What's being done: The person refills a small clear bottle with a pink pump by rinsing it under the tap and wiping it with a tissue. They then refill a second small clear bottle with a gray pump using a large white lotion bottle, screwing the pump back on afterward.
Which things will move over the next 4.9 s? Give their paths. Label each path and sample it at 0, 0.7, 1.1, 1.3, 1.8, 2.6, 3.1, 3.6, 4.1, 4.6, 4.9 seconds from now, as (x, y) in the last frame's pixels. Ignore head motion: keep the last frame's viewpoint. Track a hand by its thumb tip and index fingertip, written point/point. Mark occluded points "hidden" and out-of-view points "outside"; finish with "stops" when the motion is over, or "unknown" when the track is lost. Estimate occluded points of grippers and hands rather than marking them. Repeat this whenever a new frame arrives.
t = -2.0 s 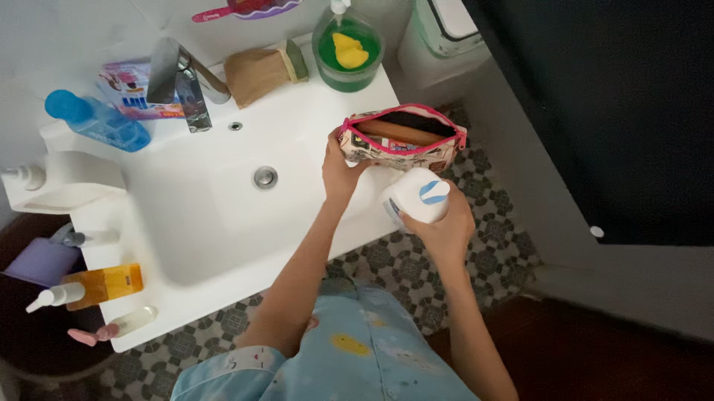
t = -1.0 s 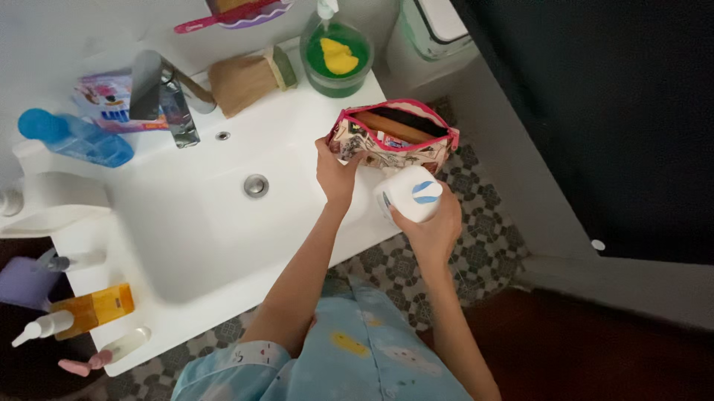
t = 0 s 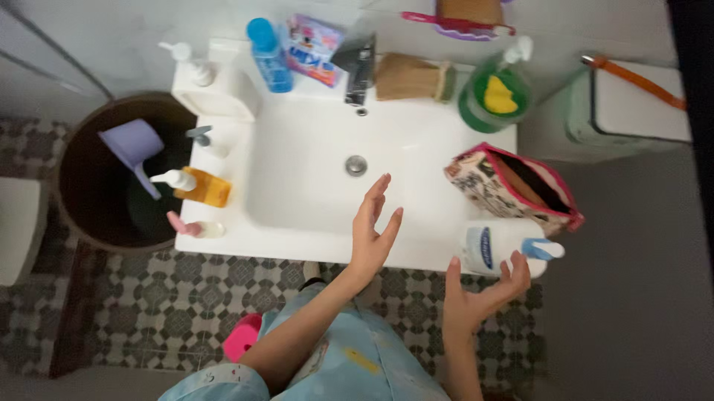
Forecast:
small clear bottle: (218, 147) (218, 147) (218, 147) (227, 171) (204, 155) (192, 101) (196, 104) (207, 110) (209, 113) (206, 111) (200, 107)
gray pump with dip tube: (200, 135) (200, 135) (200, 135) (208, 163) (199, 126) (152, 39) (153, 43) (164, 48) (163, 55) (166, 56) (161, 49)
left hand: (399, 210)/(386, 177) (197, 192)/(168, 154) (78, 206)/(34, 181) (65, 211)/(23, 187) (102, 184)/(50, 154) (113, 133)/(103, 97) (119, 135)/(111, 100) (125, 139)/(119, 99) (136, 138)/(125, 97) (128, 135)/(113, 92) (121, 138)/(116, 98)
right hand: (457, 260)/(518, 257) (273, 212)/(279, 172) (154, 175)/(138, 147) (173, 177)/(165, 159) (137, 150)/(132, 129) (81, 69)/(88, 61) (64, 72)/(89, 77) (64, 78)/(75, 42) (68, 100)/outside (78, 93)/outside (62, 84)/outside

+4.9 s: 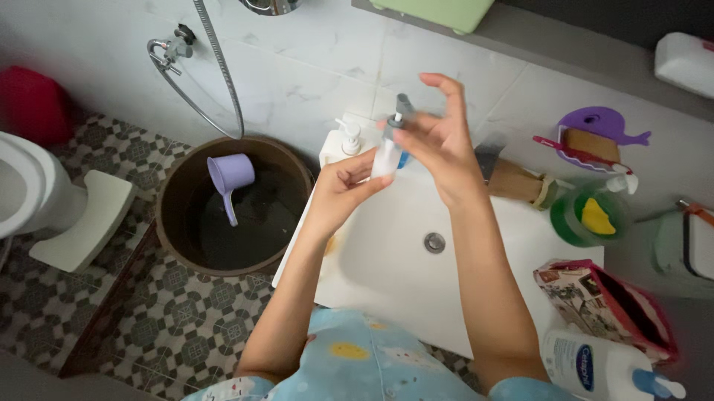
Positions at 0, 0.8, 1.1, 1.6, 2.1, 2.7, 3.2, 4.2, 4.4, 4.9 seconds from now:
small clear bottle: (386, 158) (399, 171) (428, 189) (470, 206) (472, 213) (465, 210) (456, 214) (418, 255) (420, 254) (425, 253)
gray pump with dip tube: (399, 114) (414, 129) (456, 155) (514, 168) (549, 163) (569, 159) (542, 201) (456, 266) stops
left hand: (387, 181)/(388, 148) (397, 195)/(401, 163) (426, 210)/(430, 180) (464, 225)/(471, 197) (468, 229)/(475, 203) (461, 228)/(467, 200) (454, 231)/(455, 210) (423, 265)/(417, 252) (425, 264)/(418, 250) (430, 264)/(424, 250)
right hand: (397, 139)/(426, 81) (409, 144)/(441, 82) (433, 173)/(488, 114) (499, 183)/(554, 140) (538, 173)/(605, 134) (555, 167)/(627, 132) (551, 205)/(579, 187) (446, 267)/(456, 264) (443, 267)/(454, 265) (447, 268)/(464, 267)

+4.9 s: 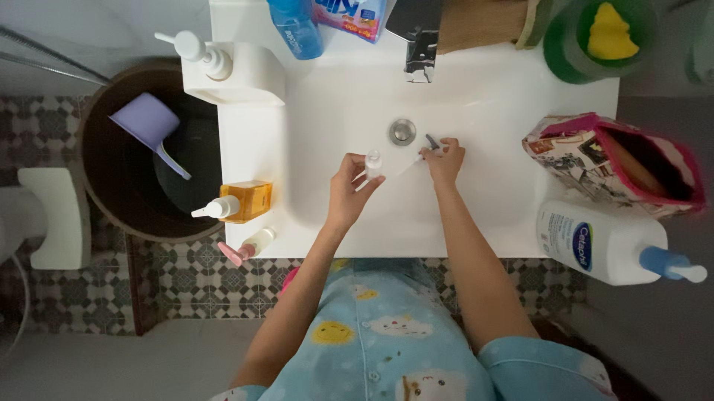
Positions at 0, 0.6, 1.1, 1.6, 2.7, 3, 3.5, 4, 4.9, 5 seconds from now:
large white Cetaphil lotion bottle: (602, 243) (602, 243) (602, 243) (651, 231) (614, 241) (617, 237) (610, 230) (611, 228) (611, 240) (613, 242)
small clear bottle: (373, 165) (429, 164) (566, 215) (610, 232) (600, 247) (609, 242) (613, 237) (615, 237) (609, 235) (609, 237)
left hand: (382, 177)/(369, 163) (433, 180)/(422, 160) (565, 238)/(567, 208) (610, 253)/(613, 226) (596, 265)/(602, 237) (603, 258)/(613, 232) (607, 251)/(617, 224) (611, 253)/(621, 226) (601, 250)/(610, 224) (602, 251)/(613, 226)
right hand: (423, 150)/(442, 142) (470, 161)/(488, 149) (697, 268)/(689, 263) outside (666, 285)/(690, 258) (664, 279)/(688, 255) (666, 269)/(683, 245) (663, 261)/(676, 243) (669, 266)/(684, 256) (694, 261)/(709, 256)

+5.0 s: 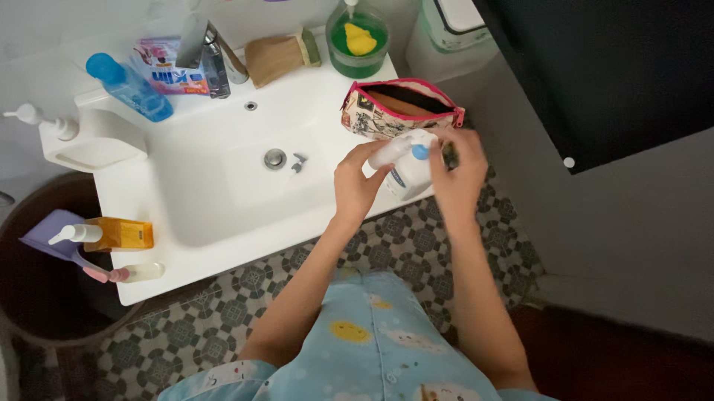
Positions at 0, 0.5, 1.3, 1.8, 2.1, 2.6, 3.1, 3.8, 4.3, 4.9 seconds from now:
right hand: (438, 142)/(439, 133) (432, 131)/(425, 128) (430, 129)/(450, 122) (432, 134)/(446, 128) (429, 141)/(438, 137) (433, 150)/(452, 140) (433, 128)/(437, 123) (436, 169)/(430, 134) (442, 157)/(428, 131) (436, 165)/(428, 134)

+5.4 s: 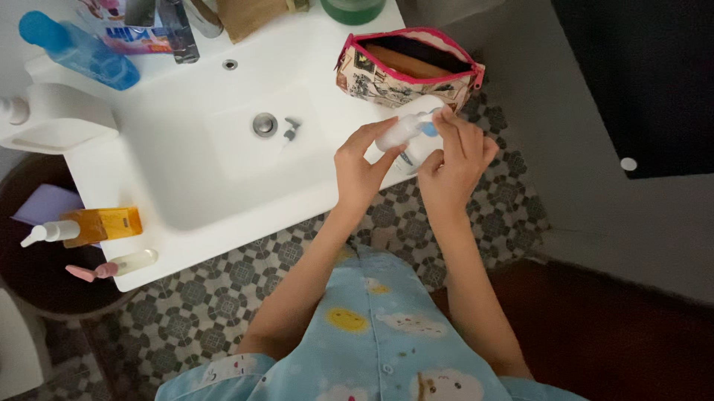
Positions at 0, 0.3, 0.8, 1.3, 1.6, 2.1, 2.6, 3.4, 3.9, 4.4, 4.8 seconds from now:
right hand: (450, 145)/(437, 119) (446, 151)/(435, 120) (444, 151)/(435, 121) (450, 148)/(440, 119) (449, 156)/(437, 125) (441, 153)/(436, 120) (445, 155)/(436, 124) (439, 153)/(433, 122) (439, 159)/(431, 123) (435, 164)/(431, 123) (443, 157)/(435, 116)

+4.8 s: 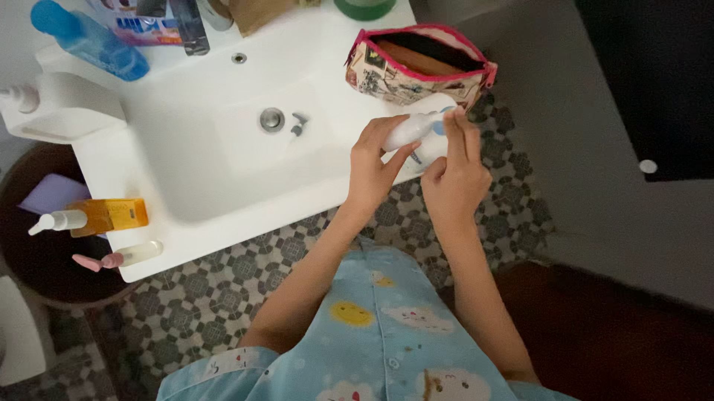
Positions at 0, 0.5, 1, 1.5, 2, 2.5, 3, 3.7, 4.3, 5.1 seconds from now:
large white Cetaphil lotion bottle: (430, 136) (431, 144) stops
small clear bottle: (406, 131) (408, 137) (410, 138) (408, 140) (407, 141) (408, 139) (406, 141) (397, 130) (379, 94) (403, 132)
left hand: (417, 142)/(407, 115) (419, 148)/(406, 123) (423, 151)/(408, 122) (422, 153)/(407, 127) (423, 154)/(405, 130) (426, 151)/(409, 127) (421, 152)/(403, 130) (409, 146)/(394, 115) (396, 121)/(382, 84) (414, 149)/(404, 121)
right hand: (456, 155)/(449, 114) (454, 162)/(454, 118) (459, 162)/(453, 121) (456, 161)/(450, 123) (447, 166)/(449, 123) (454, 158)/(448, 122) (452, 164)/(447, 126) stops

